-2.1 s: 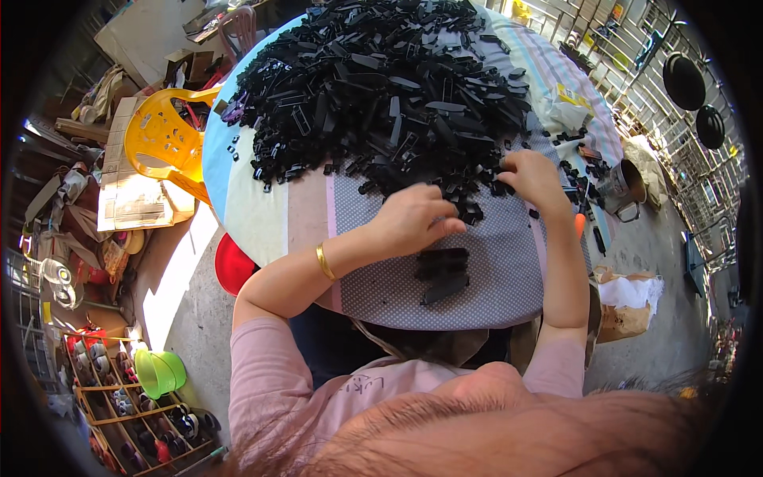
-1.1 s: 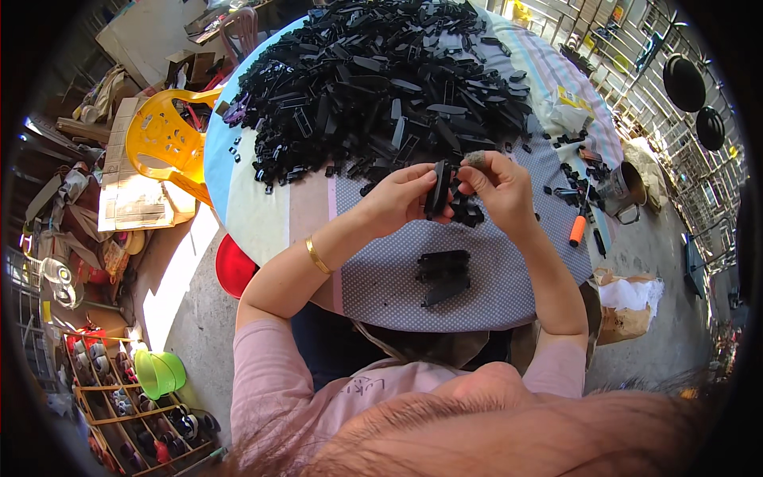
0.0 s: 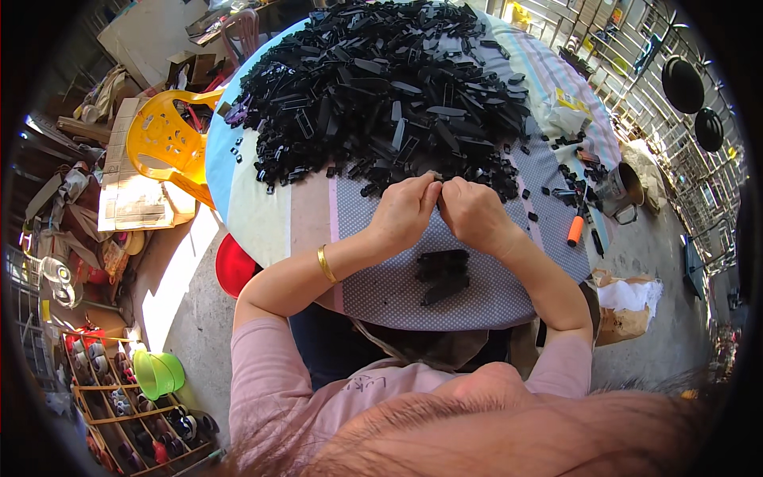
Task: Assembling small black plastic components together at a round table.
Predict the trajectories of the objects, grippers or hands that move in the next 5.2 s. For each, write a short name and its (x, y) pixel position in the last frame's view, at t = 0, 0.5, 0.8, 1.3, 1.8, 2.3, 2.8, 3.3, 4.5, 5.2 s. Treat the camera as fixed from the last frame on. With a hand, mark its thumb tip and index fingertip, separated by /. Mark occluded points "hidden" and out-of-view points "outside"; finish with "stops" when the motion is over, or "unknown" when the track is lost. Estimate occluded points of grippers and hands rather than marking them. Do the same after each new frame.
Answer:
long black plastic shell: (438, 185) (421, 193) (427, 194) (437, 192) (435, 186) (429, 192) (425, 190) (440, 255) stops
long black plastic shell: hidden hidden hidden hidden hidden hidden hidden hidden (438, 180) (437, 196)
left hand: (436, 186)/(431, 190) (429, 167)/(440, 177) (439, 180)/(445, 187) (429, 173)/(445, 177) (427, 168)/(437, 169) (431, 177)/(424, 172) (431, 177)/(419, 169) (447, 207)/(439, 189) (437, 192)/(442, 178) (436, 178)/(443, 170)
right hand: (440, 202)/(449, 202) (488, 159)/(493, 154) (473, 160)/(473, 150) (465, 160)/(462, 145) (448, 180)/(455, 175) (440, 205)/(448, 197) (433, 237)/(442, 219) (480, 179)/(483, 171) (455, 176)/(453, 169) (450, 183)/(457, 181)

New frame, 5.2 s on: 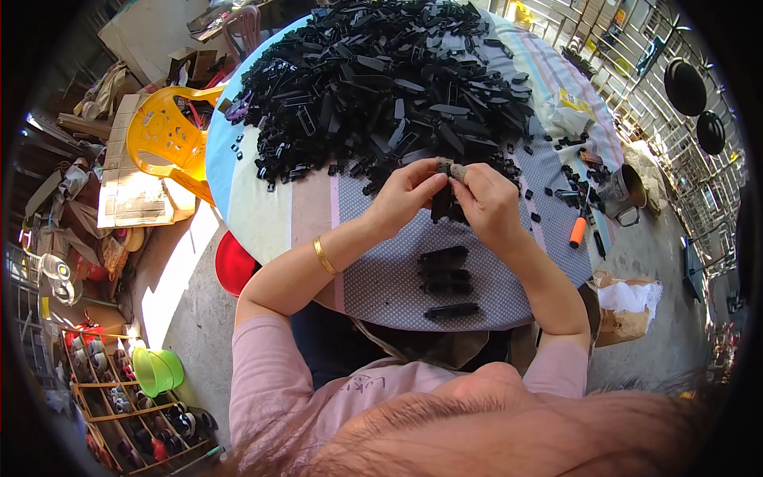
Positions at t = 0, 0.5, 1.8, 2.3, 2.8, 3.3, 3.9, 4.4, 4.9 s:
long black plastic shell: (441, 196) (445, 191) (425, 181) (432, 187) (436, 188) (437, 184) (439, 183) (436, 189) (433, 195)
left hand: (441, 178)/(447, 169) (439, 181)/(437, 185) (434, 168)/(443, 169) (430, 169)/(445, 170) (434, 172)/(445, 170) (430, 164)/(447, 161) (430, 162)/(439, 156) (435, 170)/(434, 162) (434, 176)/(431, 171)
right hand: (455, 183)/(461, 180) (449, 196)/(456, 195) (481, 153)/(483, 144) (491, 150)/(488, 142) (483, 151)/(482, 142) (456, 182)/(451, 159) (453, 183)/(449, 164) (449, 196)/(448, 182) (433, 218)/(442, 214)

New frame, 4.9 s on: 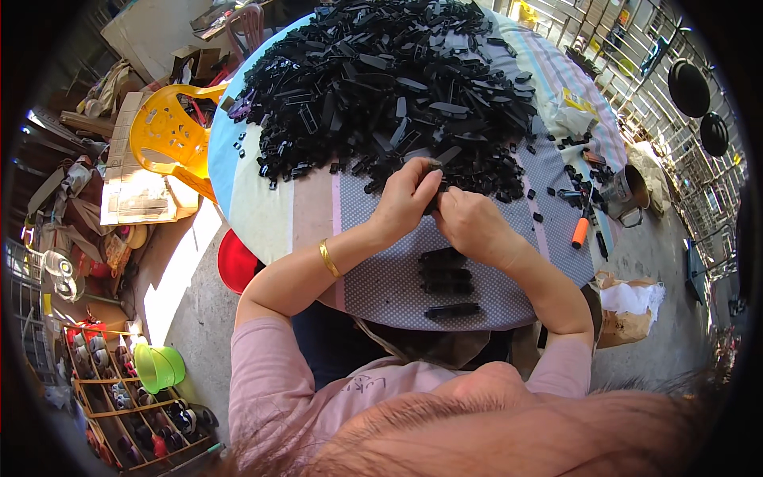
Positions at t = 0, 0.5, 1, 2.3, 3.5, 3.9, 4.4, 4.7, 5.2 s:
long black plastic shell: (434, 194) (431, 192) (438, 241) stops
long black plastic shell: hidden hidden hidden (447, 184) (442, 182) (444, 185) (431, 172) (432, 182) (446, 189)
left hand: (434, 175)/(431, 170) (445, 179)/(443, 180) (456, 200)/(452, 185) (437, 167)/(449, 164) (441, 165)/(448, 162) (442, 173)/(436, 165) (423, 149)/(435, 155) (424, 161)/(445, 172) (439, 170)/(455, 171)
right hand: (434, 217)/(442, 213) (494, 157)/(492, 151) (488, 166)/(488, 155) (467, 169)/(466, 160) (454, 191)/(461, 186) (450, 198)/(455, 194) (484, 176)/(488, 167) (520, 189)/(516, 180) (464, 170)/(466, 162)

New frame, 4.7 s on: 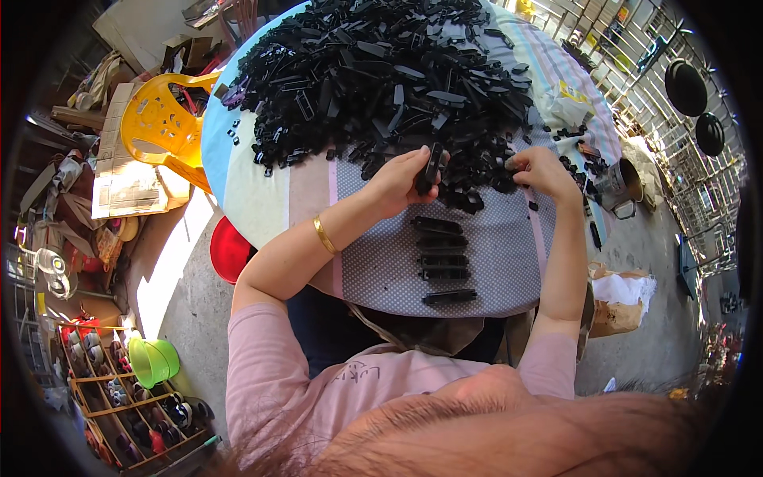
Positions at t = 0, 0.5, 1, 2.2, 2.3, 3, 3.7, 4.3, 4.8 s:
long black plastic shell: (429, 169) (444, 177) (446, 179) (427, 173) (427, 172) (423, 240) stops
left hand: (423, 148)/(443, 159) (437, 157)/(453, 159) (441, 168)/(439, 168) (440, 159)/(445, 165) (442, 162)/(446, 166) (444, 189)/(446, 160) (431, 155)/(446, 158) (436, 160)/(449, 157) (438, 170)/(434, 158)
right hand: (516, 178)/(513, 169) (463, 158)/(465, 150) (452, 174)/(459, 174) (474, 135)/(473, 119) (473, 137)/(473, 121) (460, 167)/(457, 143) (471, 159)/(462, 139) (464, 162)/(468, 151) (447, 184)/(455, 176)

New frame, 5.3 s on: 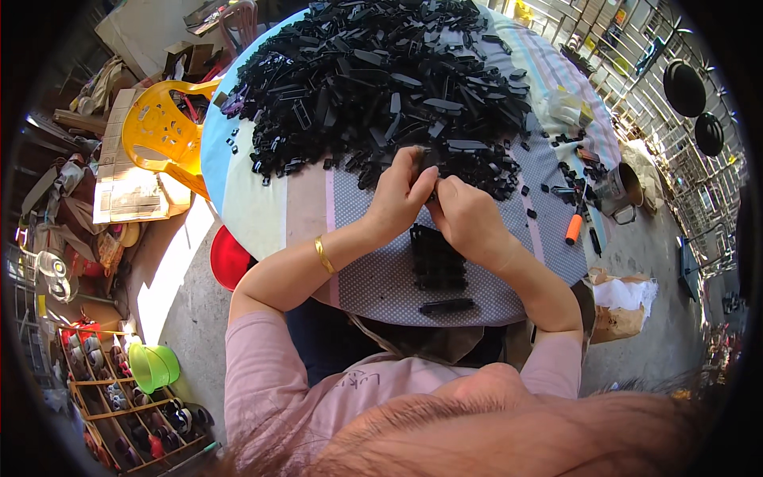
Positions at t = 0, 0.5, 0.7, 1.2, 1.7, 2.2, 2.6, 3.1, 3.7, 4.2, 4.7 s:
long black plastic shell: (429, 181) (428, 171) (436, 182) (440, 184) (438, 184) (440, 183) (442, 181) (436, 178) (429, 208) (411, 239) (411, 239)
left hand: (429, 168)/(423, 154) (433, 170)/(443, 166) (440, 179)/(450, 168) (439, 177)/(451, 165) (440, 177)/(450, 164) (439, 178)/(438, 171) (439, 181)/(434, 182) (433, 164)/(443, 159) (441, 216)/(437, 206) (433, 169)/(432, 153) (430, 169)/(430, 148)
right hand: (431, 205)/(441, 200) (496, 172)/(494, 161) (498, 166)/(499, 156) (459, 167)/(454, 151) (455, 164)/(460, 164) (451, 179)/(459, 177) (444, 191)/(455, 193) (445, 187)/(458, 179) (478, 152)/(474, 136) (442, 160)/(438, 160) (459, 157)/(456, 143)

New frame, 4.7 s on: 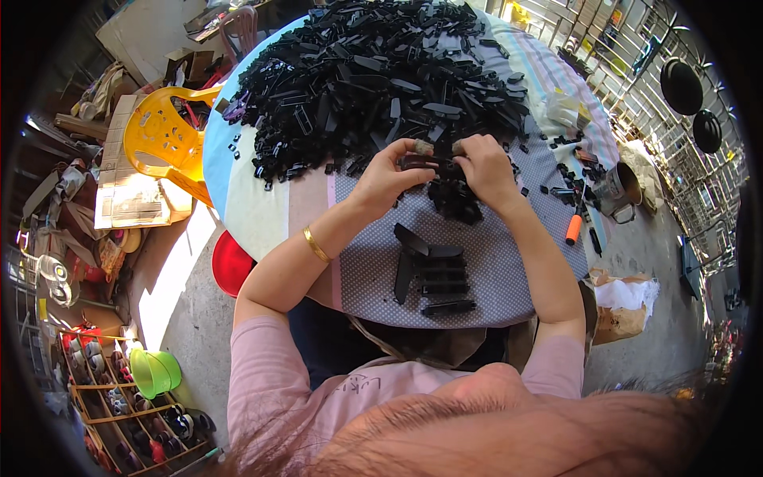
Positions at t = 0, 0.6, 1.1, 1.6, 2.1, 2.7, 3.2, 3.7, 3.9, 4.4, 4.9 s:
long black plastic shell: (418, 162) (432, 175) (432, 174) (431, 179) (429, 181) (427, 172) (443, 186) (441, 188) (443, 185) (438, 187) (430, 173)
small black plastic clip: (525, 192) (525, 192) (525, 192) (525, 192) (525, 192) (524, 192) (459, 168) (451, 174) hidden hidden hidden
left hand: (430, 172)/(429, 152) (422, 162)/(434, 158) (427, 167)/(442, 159) (432, 168)/(438, 159) (434, 174)/(425, 163) (425, 159)/(434, 163) (450, 199)/(450, 169) (444, 185)/(450, 176) (436, 178)/(439, 181) (435, 184)/(427, 193) (420, 150)/(438, 164)
right hand: (458, 160)/(456, 146) (457, 161)/(460, 154) (455, 169)/(457, 160) (448, 186)/(449, 176) (434, 202)/(443, 200) (525, 193)/(530, 183) (466, 171)/(471, 162) (454, 181)/(462, 177) (450, 184)/(458, 183) (441, 199)/(449, 197) (475, 165)/(479, 162)

